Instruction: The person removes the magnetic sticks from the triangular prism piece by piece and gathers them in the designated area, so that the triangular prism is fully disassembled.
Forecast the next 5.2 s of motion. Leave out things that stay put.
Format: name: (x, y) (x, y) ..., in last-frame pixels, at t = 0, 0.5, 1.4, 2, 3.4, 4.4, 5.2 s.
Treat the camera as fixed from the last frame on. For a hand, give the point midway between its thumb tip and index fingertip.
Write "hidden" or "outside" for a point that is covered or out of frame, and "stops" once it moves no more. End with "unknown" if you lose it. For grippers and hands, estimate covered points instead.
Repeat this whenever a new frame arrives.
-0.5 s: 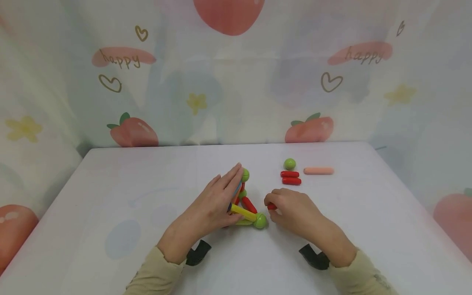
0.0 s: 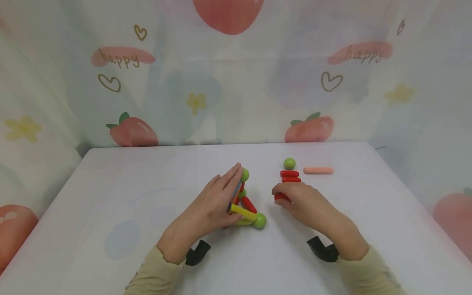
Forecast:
short red magnetic stick: (282, 197) (292, 188) (297, 185) (293, 187) stops
right hand: (284, 201) (296, 193) (302, 188) (299, 189) (255, 209) (246, 213) (247, 213)

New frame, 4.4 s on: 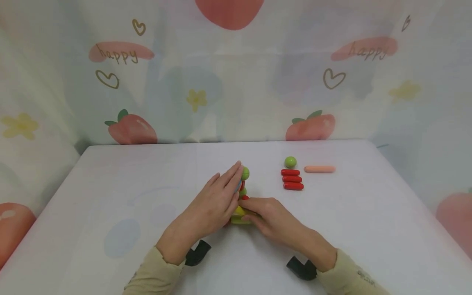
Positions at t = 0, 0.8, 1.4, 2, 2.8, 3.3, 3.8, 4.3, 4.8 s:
long yellow magnetic stick: (240, 211) (240, 211) (241, 211) (246, 212) (269, 191) (282, 180) (298, 169) (310, 166) (319, 168)
right hand: (247, 213) (247, 213) (247, 214) (255, 215) (273, 196) (285, 185) (302, 172) (314, 167) (325, 170)

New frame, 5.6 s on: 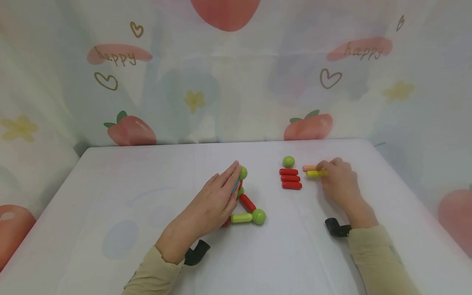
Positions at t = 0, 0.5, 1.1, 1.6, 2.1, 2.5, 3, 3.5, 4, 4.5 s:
dark blue magnetic ball: hidden hidden hidden (223, 217) (223, 218) (235, 220) (237, 219) (255, 211) (263, 201) (263, 202)
short light blue magnetic stick: (237, 185) (237, 185) (231, 192) (226, 198) (225, 202) (228, 202) (227, 202) (235, 201) (242, 200) (242, 200)
magnetic stick-and-ball prism structure: (243, 204) (242, 204) (242, 204) (235, 210) (235, 211) (236, 210) (234, 212) (239, 211) stops
left hand: (247, 179) (247, 179) (247, 186) (240, 186) (238, 199) (239, 203) (236, 200) (240, 204) stops
right hand: (327, 175) (326, 176) (314, 169) (289, 185) (269, 205) (261, 214) (254, 221) (259, 217) (266, 206) (265, 207)

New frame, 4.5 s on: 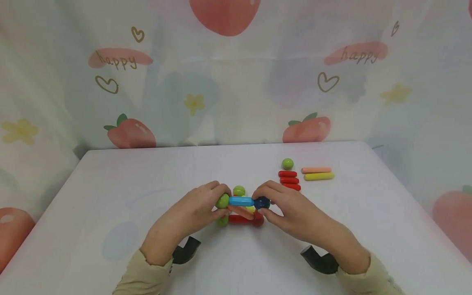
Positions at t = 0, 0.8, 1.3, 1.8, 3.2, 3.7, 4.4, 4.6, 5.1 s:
dark blue magnetic ball: (262, 203) (263, 202) (265, 202) (272, 191) (281, 165) (276, 158) (271, 162) (272, 162) (274, 171)
left hand: (239, 206) (246, 206) (246, 206) (246, 207) (246, 207) (247, 204) (251, 201) stops
right hand: (264, 208) (265, 207) (265, 207) (274, 196) (285, 166) (281, 161) (277, 162) (277, 162) (277, 167)

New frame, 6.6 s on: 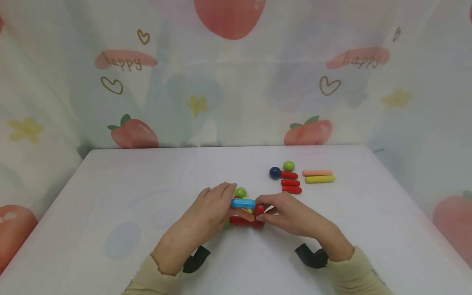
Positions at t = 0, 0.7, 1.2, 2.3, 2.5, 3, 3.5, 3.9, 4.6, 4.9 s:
short red magnetic stick: (260, 211) (261, 209) (267, 197) (283, 190) (286, 190) (291, 188) (292, 191) (290, 194) (293, 194) (295, 195)
right hand: (263, 215) (263, 211) (271, 201) (287, 194) (289, 193) (295, 192) (296, 194) (296, 194) (268, 198) (252, 205)

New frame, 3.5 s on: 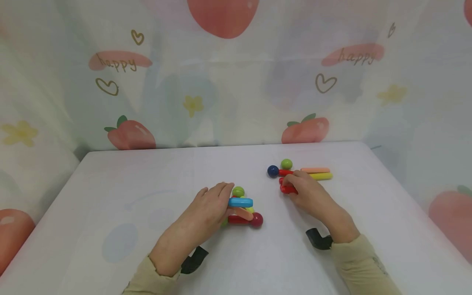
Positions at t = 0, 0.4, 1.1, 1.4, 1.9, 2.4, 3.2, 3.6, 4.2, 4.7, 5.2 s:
short light blue magnetic stick: (240, 202) (241, 203) (240, 202) (240, 202) (241, 202) (250, 195) (276, 187) (281, 190) (287, 195) (286, 197) (290, 199)
left hand: (242, 200) (242, 200) (242, 200) (241, 199) (241, 199) (241, 201) (242, 206) (241, 210) stops
right hand: (294, 192) (294, 192) (265, 197) (249, 204) (245, 204) (255, 198) (280, 190) (286, 193) (291, 198) (293, 199) (261, 207)

